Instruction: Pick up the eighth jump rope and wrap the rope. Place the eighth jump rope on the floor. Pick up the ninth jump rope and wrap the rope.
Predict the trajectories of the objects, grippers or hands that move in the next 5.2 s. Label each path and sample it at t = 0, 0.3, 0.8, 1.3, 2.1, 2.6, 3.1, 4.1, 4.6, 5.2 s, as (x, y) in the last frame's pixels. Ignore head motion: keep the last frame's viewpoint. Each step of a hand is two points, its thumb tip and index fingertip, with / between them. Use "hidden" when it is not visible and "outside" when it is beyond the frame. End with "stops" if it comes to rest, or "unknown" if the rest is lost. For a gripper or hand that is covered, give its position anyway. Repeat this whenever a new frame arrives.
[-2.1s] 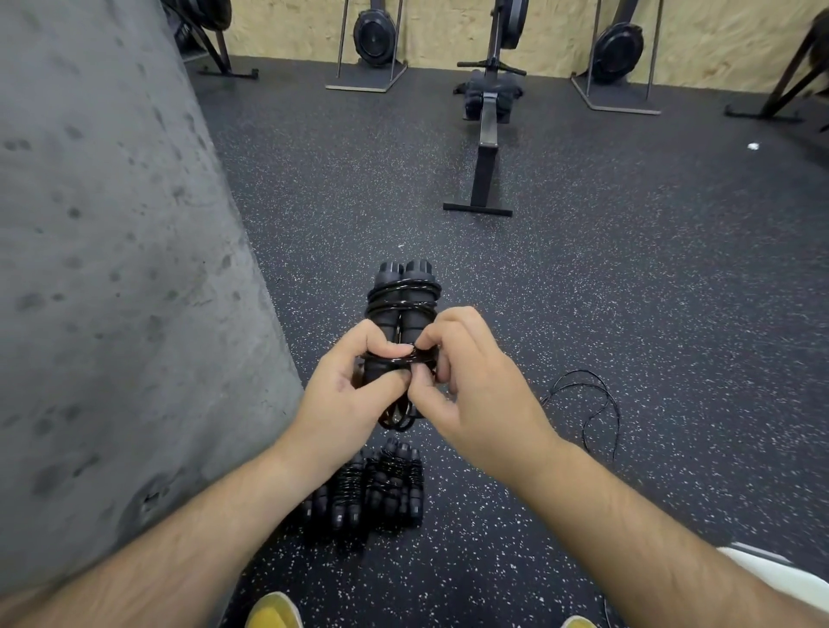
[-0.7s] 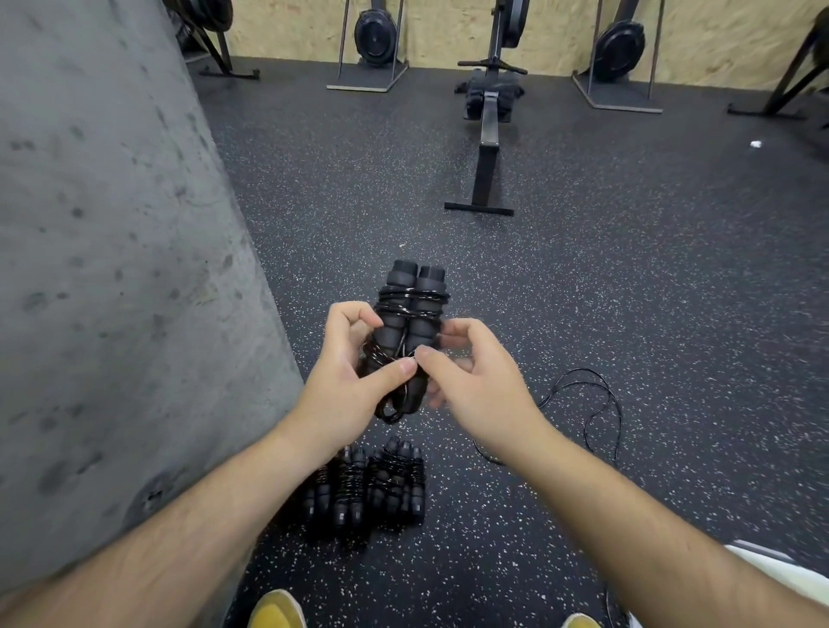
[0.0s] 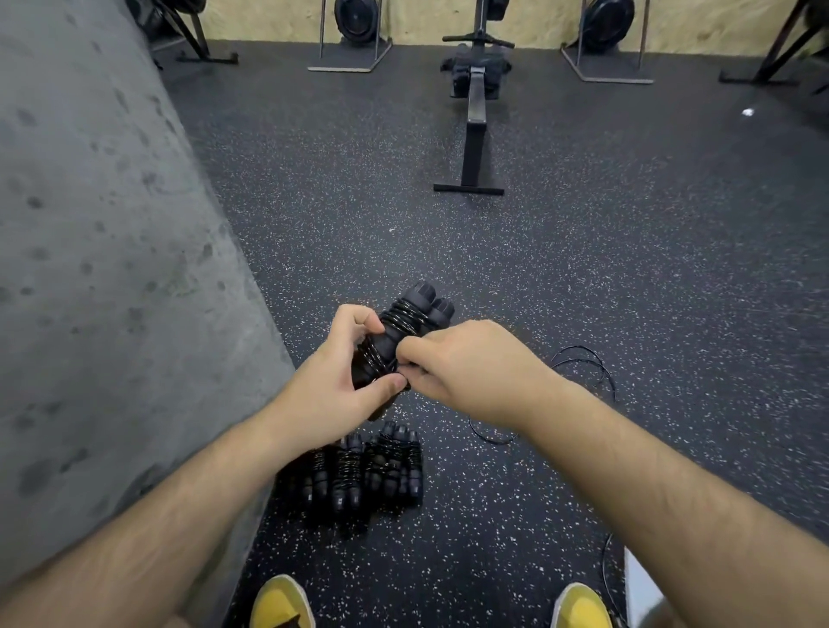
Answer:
black jump rope with foam handles: (399, 342) (393, 337) (406, 380) (391, 450) (376, 466) stops
black jump rope with foam handles: (589, 382) (589, 382) (589, 382) (589, 382) (589, 382) (589, 382) (589, 382) outside (644, 483) (589, 519)
left hand: (402, 378)/(380, 332) (410, 366)/(372, 309) (387, 399)/(396, 367) (379, 459)/(376, 439) (479, 463)/(484, 460) (632, 514)/(628, 525) (614, 519)/(611, 508) (686, 425)/(693, 432) (631, 326)/(645, 340) (542, 291)/(557, 301)
right hand: (406, 365)/(419, 364) (407, 346)/(419, 346) (389, 381)/(414, 382) (387, 450)/(405, 447) (486, 464)/(478, 454) (639, 517)/(649, 505) (634, 518)/(628, 510) (682, 442)/(680, 447) (652, 299)/(641, 293) (531, 318)/(543, 342)

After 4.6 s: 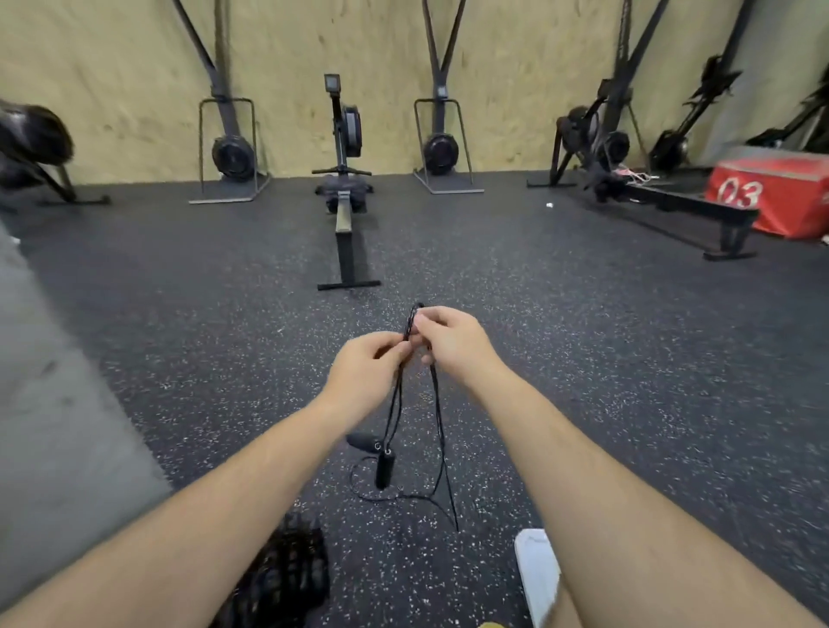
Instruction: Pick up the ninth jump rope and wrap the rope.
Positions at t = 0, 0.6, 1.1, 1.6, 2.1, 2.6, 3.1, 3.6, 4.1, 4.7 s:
black jump rope with foam handles: (389, 434) (383, 507) (345, 435) (366, 465) (333, 433) (341, 439) (341, 438) (335, 431) (342, 422) (351, 383)
left hand: (407, 346)/(416, 353) (346, 336)/(363, 342) (347, 354)/(358, 347) (336, 355)/(355, 358) (331, 355)/(341, 351) (323, 351)/(327, 346) (330, 346)/(332, 348) (337, 353)/(349, 362) (339, 346)/(335, 364) (310, 355)/(289, 354)
right hand: (418, 326)/(410, 323) (344, 357)/(356, 374) (368, 370)/(353, 364) (344, 365)/(349, 373) (347, 367)/(342, 360) (329, 374)/(332, 375) (326, 359)/(334, 360) (329, 347)/(339, 362) (341, 357)/(337, 356) (351, 396)/(345, 349)

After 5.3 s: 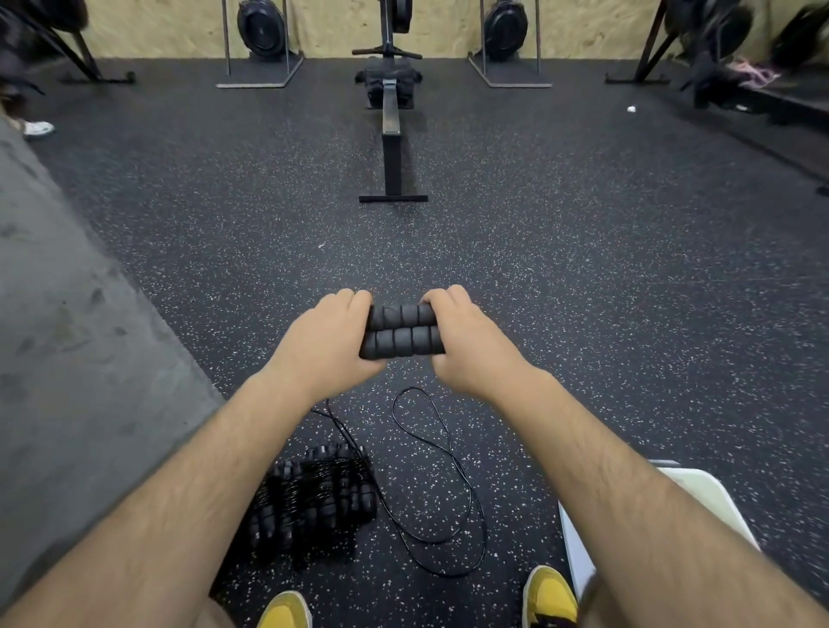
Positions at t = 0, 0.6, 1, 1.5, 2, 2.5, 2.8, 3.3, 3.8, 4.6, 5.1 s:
black jump rope with foam handles: (402, 331) (412, 308) (381, 308) (391, 327) (395, 319) (395, 325) (399, 329) (398, 333) (403, 321) (398, 349) (398, 320)
left hand: (383, 351)/(365, 320) (402, 335)/(403, 274) (385, 341)/(385, 271) (385, 355)/(385, 294) (422, 342)/(388, 273) (410, 342)/(385, 280) (418, 359)/(389, 283) (413, 362)/(377, 327) (431, 355)/(409, 302) (410, 381)/(387, 333) (391, 348)/(392, 284)
right hand: (434, 348)/(424, 309) (317, 393)/(325, 360) (360, 369)/(363, 373) (418, 287)/(423, 316) (429, 272)/(425, 301) (417, 313)/(439, 305) (420, 320)/(444, 308) (439, 324)/(418, 311) (429, 343)/(407, 341) (427, 326)/(426, 327) (425, 355)/(414, 358)

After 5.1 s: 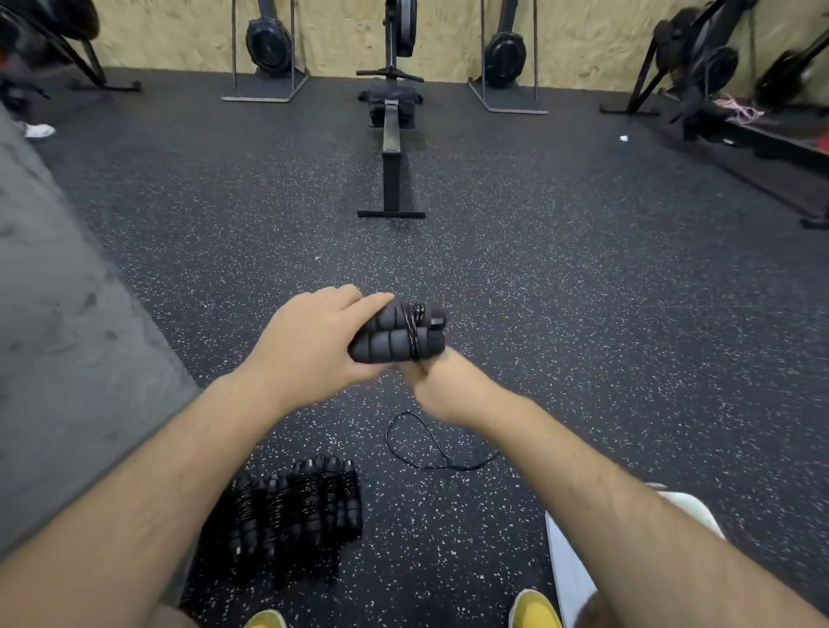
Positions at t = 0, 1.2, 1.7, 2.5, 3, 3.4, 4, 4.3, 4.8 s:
black jump rope with foam handles: (391, 334) (386, 327) (394, 373) (366, 311) (372, 321) (380, 324) (382, 348) (430, 386) (354, 310)
left hand: (383, 362)/(387, 299) (359, 357)/(369, 307) (367, 391)/(387, 352) (359, 340)/(355, 291) (361, 349)/(355, 301) (357, 354)/(360, 304) (351, 373)/(368, 323) (424, 421)/(430, 359) (337, 341)/(332, 290)
right hand: (416, 369)/(406, 372) (385, 382)/(404, 401) (433, 335)/(423, 340) (377, 363)/(375, 395) (384, 375)/(386, 413) (390, 387)/(413, 416) (409, 340)/(416, 346) (445, 313)/(445, 326) (365, 395)/(382, 413)

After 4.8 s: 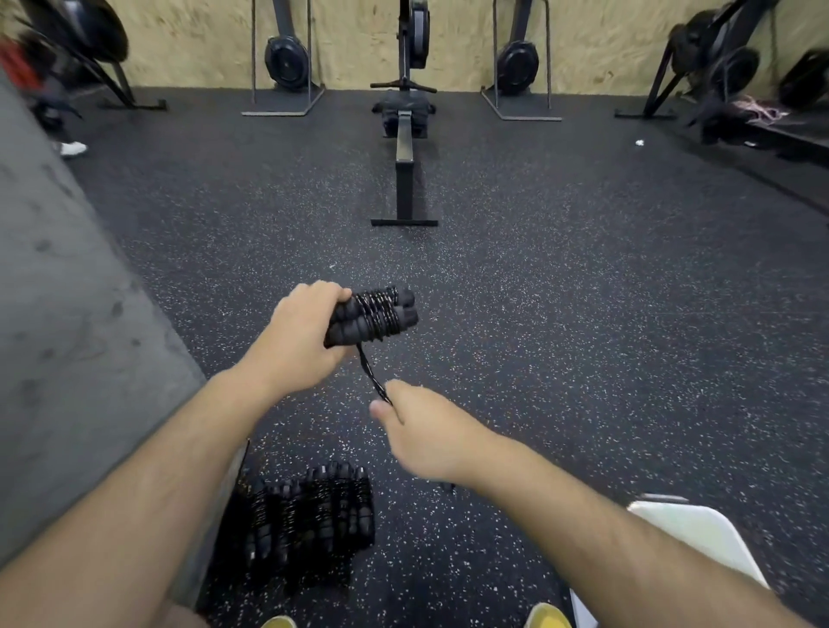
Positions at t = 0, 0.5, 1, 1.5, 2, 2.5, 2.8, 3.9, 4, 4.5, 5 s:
black jump rope with foam handles: (365, 319) (425, 398) (390, 339) (449, 405) (395, 300) (380, 296) (392, 298) (405, 306) (410, 307) (400, 304) (383, 302)
left hand: (349, 349)/(344, 298) (391, 424)/(417, 367) (351, 368)/(363, 326) (414, 435)/(425, 381) (399, 325)/(394, 301) (380, 303)/(357, 245) (381, 307)/(391, 257) (397, 305)/(403, 265) (401, 306)/(407, 264) (395, 296)/(395, 259) (382, 295)/(353, 264)
right hand: (375, 401)/(392, 420) (437, 334)/(438, 342) (380, 420)/(396, 431) (439, 356)/(436, 358) (419, 341)/(400, 363) (399, 346)/(413, 277) (404, 341)/(406, 266) (407, 342)/(416, 335) (409, 339)/(417, 337) (411, 329)/(407, 312) (421, 318)/(407, 297)

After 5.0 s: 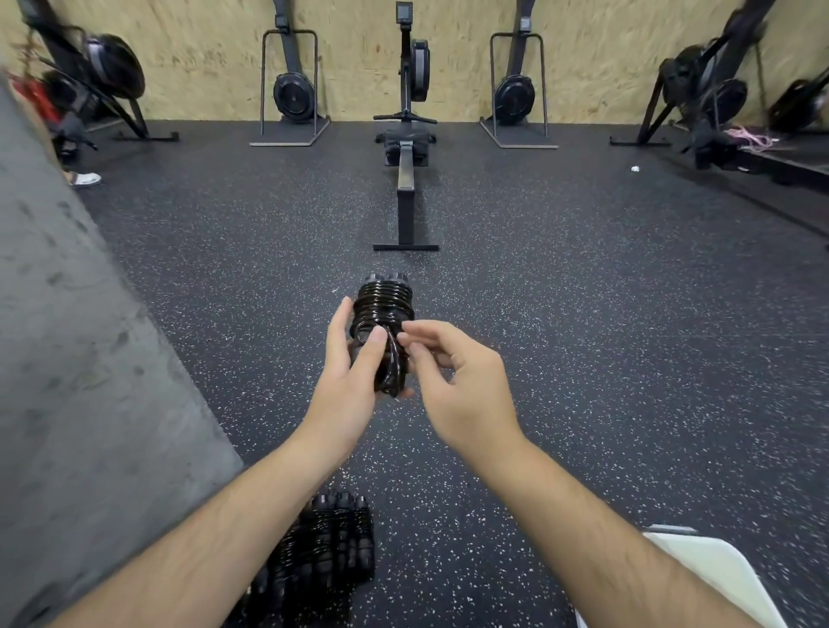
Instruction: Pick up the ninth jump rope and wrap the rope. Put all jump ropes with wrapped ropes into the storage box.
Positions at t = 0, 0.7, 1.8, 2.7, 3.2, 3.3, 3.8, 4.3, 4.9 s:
black jump rope with foam handles: (382, 331) (352, 353) (335, 621) (344, 612) stops
white plastic storage box: (715, 574) (715, 574) (715, 574) (715, 574) (715, 574) (715, 574) (701, 626) (581, 547) (434, 600)
left hand: (380, 326)/(352, 294) (336, 360)/(336, 333) outside (350, 609)/(357, 625) (592, 591)/(594, 608) (654, 620)/outside outside (549, 582)/(555, 549) outside/(380, 590)
right hand: (418, 348)/(404, 327) (336, 366)/(360, 346) outside (392, 594)/(388, 609) (611, 604)/(604, 597) outside/(664, 617) outside outside/(669, 582) outside/(499, 596)

